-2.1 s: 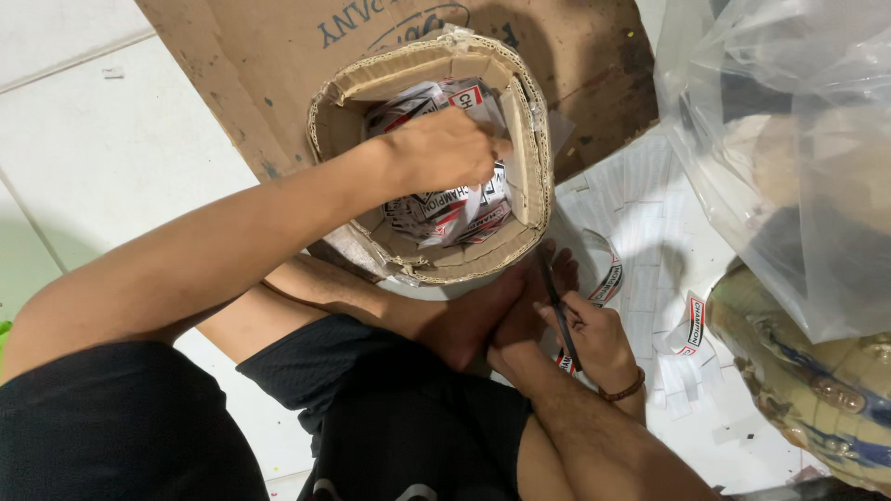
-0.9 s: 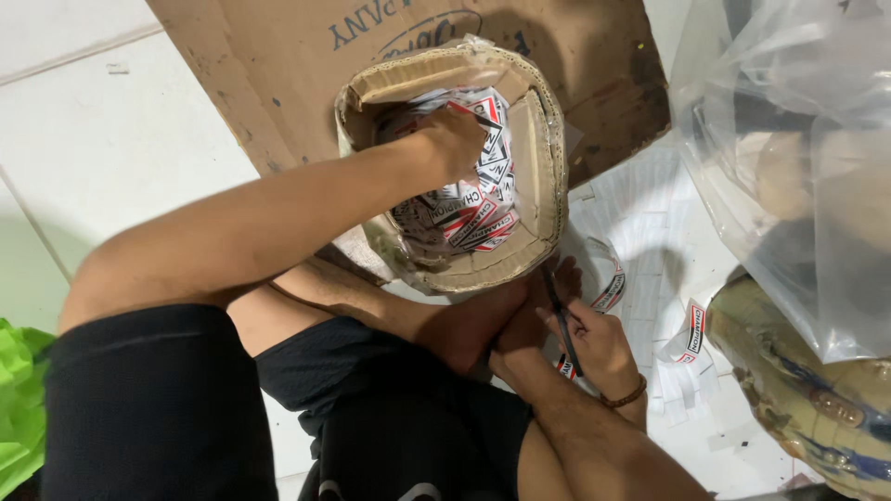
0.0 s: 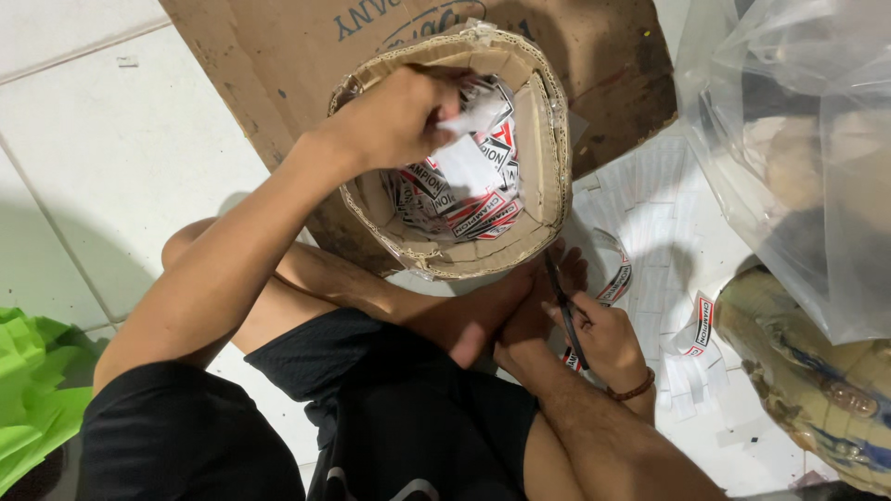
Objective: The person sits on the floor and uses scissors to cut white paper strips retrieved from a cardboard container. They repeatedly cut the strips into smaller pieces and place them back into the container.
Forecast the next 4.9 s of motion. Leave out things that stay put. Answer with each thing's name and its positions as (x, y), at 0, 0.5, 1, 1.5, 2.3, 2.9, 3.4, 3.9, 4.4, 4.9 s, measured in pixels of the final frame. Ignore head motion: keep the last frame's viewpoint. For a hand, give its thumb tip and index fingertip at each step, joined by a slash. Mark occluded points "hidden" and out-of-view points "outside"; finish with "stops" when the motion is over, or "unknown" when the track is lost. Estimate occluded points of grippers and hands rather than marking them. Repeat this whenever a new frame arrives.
round cardboard container: (450, 153) (452, 151) (455, 156) (450, 161) (455, 165) (454, 152) (454, 152) (454, 152) (444, 155) (430, 160)
left hand: (453, 148)/(446, 140) (395, 133)/(411, 126) (474, 142)/(457, 135) (502, 130)/(450, 97) (463, 216)/(459, 214) (437, 187)/(452, 178) unknown
right hand: (554, 321)/(587, 337) (553, 322)/(587, 339) (562, 324)/(578, 335) (579, 327)/(594, 341) (564, 269)/(575, 262) (568, 328)/(583, 342) (564, 315)/(580, 331) (562, 323)/(577, 333) (560, 324)/(574, 338) (562, 323)/(576, 340)

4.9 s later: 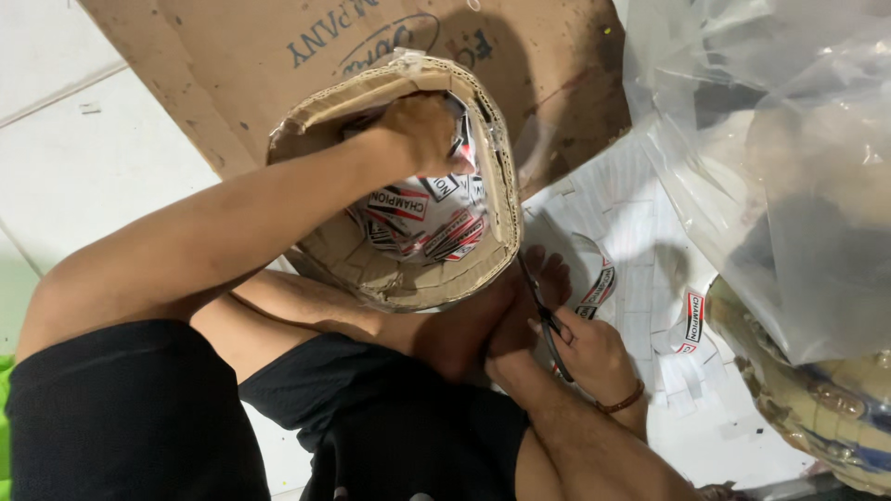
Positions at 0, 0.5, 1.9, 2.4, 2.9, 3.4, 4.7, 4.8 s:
black scissors: (544, 315) (541, 314) (541, 314) (541, 316) (539, 314) (547, 313) (597, 281) (597, 282)
pile of cut Champion labels: (420, 195) (422, 196) (422, 190) (427, 197) (418, 183) (411, 176) stops
left hand: (461, 183)/(431, 151) (466, 203)/(447, 141) (425, 198)/(431, 159) (440, 146)/(436, 141) (372, 166)/(371, 171) (448, 286)/(423, 258) (501, 237)/(500, 221) (509, 235)/(505, 219)
right hand: (548, 333)/(564, 350) (544, 336)/(562, 351) (547, 335)/(564, 350) (548, 335)/(557, 344) (544, 337)/(565, 346) (519, 284)/(538, 258) (578, 317)/(580, 310) (580, 318)/(583, 311)

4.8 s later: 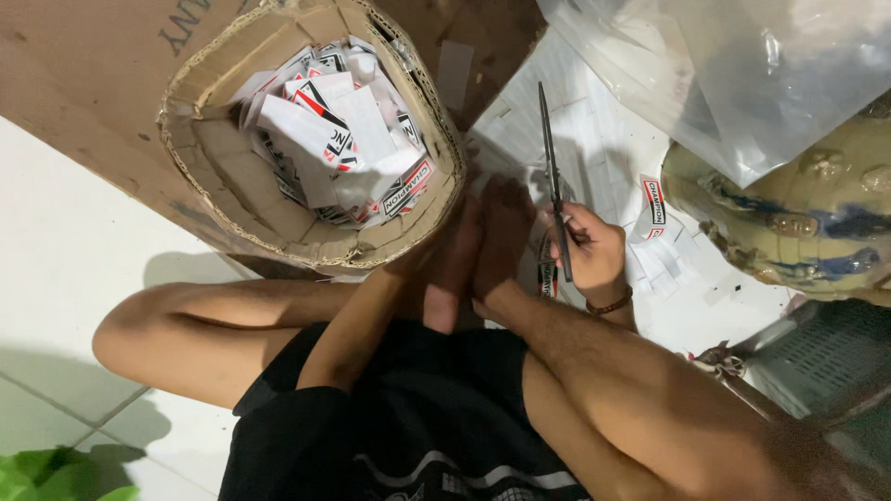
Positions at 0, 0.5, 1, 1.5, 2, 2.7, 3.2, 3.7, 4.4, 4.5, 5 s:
black scissors: (554, 188) (568, 176) (573, 176) (564, 177) (552, 180) (546, 184) (545, 188) (550, 191) (531, 183) (514, 183) (450, 213)
long white label strip: (546, 276) (515, 225) (384, 314) (211, 263) (248, 247) (249, 263) (227, 261) (16, 247) outside (16, 481) (185, 353)
left hand: (460, 176)/(451, 160) (475, 246)/(472, 232) (273, 319)/(260, 293) (178, 331)/(141, 314) (218, 300)/(249, 257) (160, 276)/(147, 270) (175, 275)/(145, 265) outside outside (54, 457)/(105, 461) (207, 327)/(241, 318)
right hand: (548, 228)/(549, 221) (555, 220)/(554, 214) (559, 215)/(556, 212) (552, 216)/(554, 220) (544, 217)/(543, 222) (540, 224)/(537, 220) (540, 228)/(536, 225) (542, 224)/(541, 220) (543, 230)/(523, 220) (527, 235)/(514, 226) (475, 291)/(454, 245)

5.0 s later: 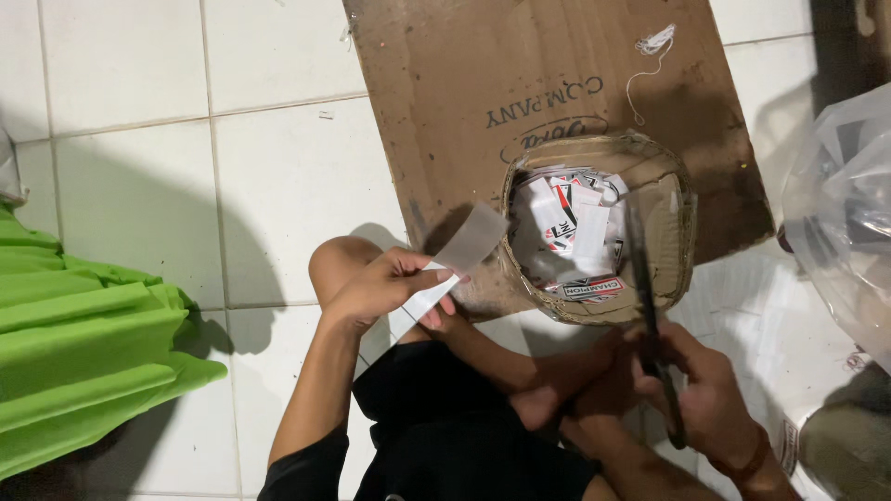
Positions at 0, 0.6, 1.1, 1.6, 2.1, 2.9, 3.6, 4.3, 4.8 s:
black scissors: (650, 320) (533, 348) (536, 354) (537, 356) (536, 357) (498, 354) (563, 314) (653, 315) (606, 324)
long white label strip: (429, 289) (429, 289) (471, 316) (473, 319) (468, 322) (427, 363) (521, 387) (526, 245) (578, 266)
left hand: (454, 283)/(467, 293) (441, 281)/(441, 320) (482, 319)/(479, 348) (488, 323)/(479, 356) (488, 328)/(474, 363) (462, 344)/(453, 376) (550, 407)/(539, 422) (527, 263)/(527, 287) (574, 280)/(562, 301)
right hand: (640, 390)/(632, 347) (543, 417)/(536, 377) (541, 418)/(541, 395) (542, 422)/(545, 396) (547, 411)/(548, 403) (518, 402)/(523, 405) (563, 372)/(574, 381) (644, 368)/(621, 351) (620, 396)/(591, 374)

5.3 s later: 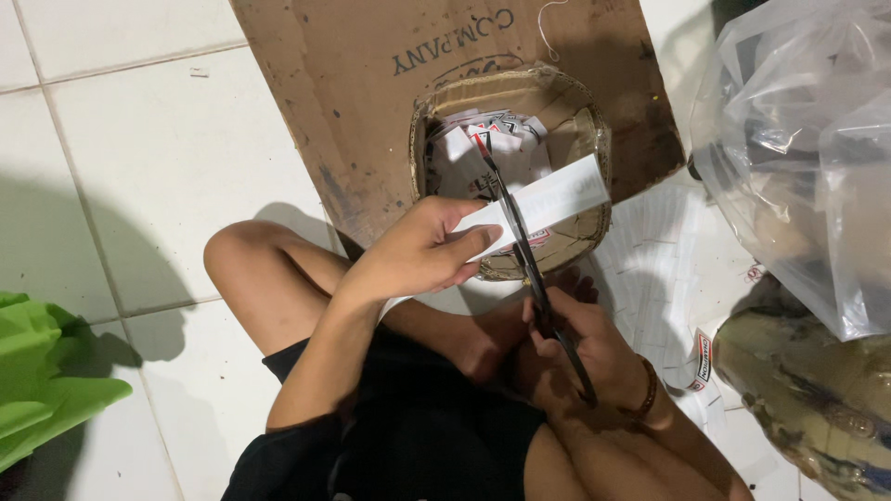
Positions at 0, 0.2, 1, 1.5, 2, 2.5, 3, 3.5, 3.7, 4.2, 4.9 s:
black scissors: (535, 283) (534, 279) (567, 263) (586, 259) (586, 256) (589, 246) (577, 253) (556, 259) (550, 273) (542, 276) (534, 278)
long white label strip: (498, 225) (497, 227) (502, 287) (514, 312) (503, 308) (486, 254) (479, 205) (474, 210) (476, 210) (461, 215) (497, 209)
left hand: (497, 241)/(486, 268) (494, 246)/(484, 268) (513, 308)/(505, 323) (507, 335)/(487, 350) (486, 321)/(473, 343) (477, 265)/(468, 300) (483, 217)/(489, 245) (494, 215)/(490, 245) (490, 219)/(488, 245) (485, 210)/(491, 232) (494, 225)/(481, 258)
right hand: (541, 348)/(528, 333) (533, 331)/(532, 337) (552, 313)/(554, 326) (557, 311)/(557, 312) (559, 307)/(558, 318) (566, 298)/(567, 310) (577, 306)/(555, 305) (562, 321)/(542, 315) (557, 328)/(534, 319) (548, 337)/(528, 322) (547, 344)/(529, 331)

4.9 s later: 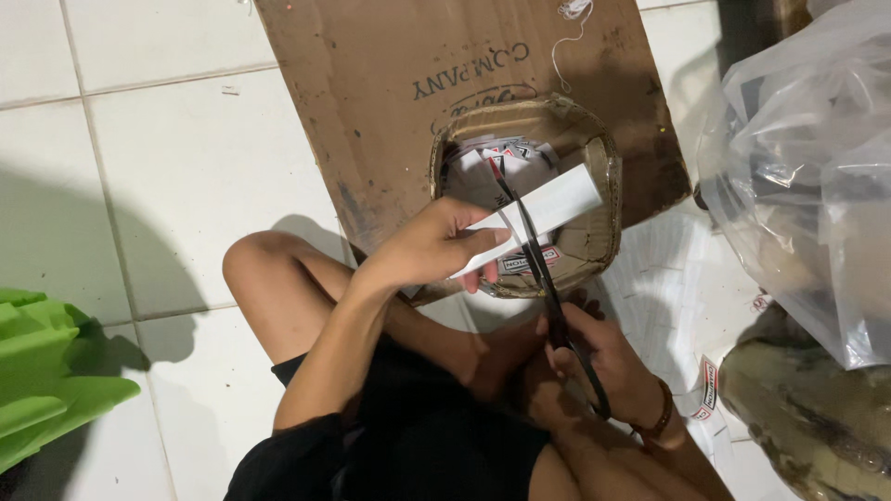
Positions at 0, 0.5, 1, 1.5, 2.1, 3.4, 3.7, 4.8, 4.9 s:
black scissors: (548, 295) (544, 300) (543, 296) (544, 302) (573, 290) (623, 278) (573, 297) (556, 312) (557, 310)
long white label strip: (515, 227) (511, 231) (513, 233) (472, 263) (528, 319) (505, 248) (484, 208) (538, 238) (541, 240)
left hand: (512, 243)/(498, 273) (505, 242)/(492, 273) (513, 247)/(492, 283) (513, 254)/(492, 288) (538, 331)/(517, 364) (477, 268)/(461, 296) (468, 227)/(465, 255) (519, 255)/(508, 283) (521, 258)/(510, 286)
right hand: (561, 359)/(541, 348) (551, 361)/(544, 353) (547, 361)/(546, 348) (547, 361)/(554, 357) (563, 347)/(566, 345) (605, 330)/(593, 336) (580, 353)/(550, 339) (567, 373)/(548, 357) (570, 372)/(549, 356)

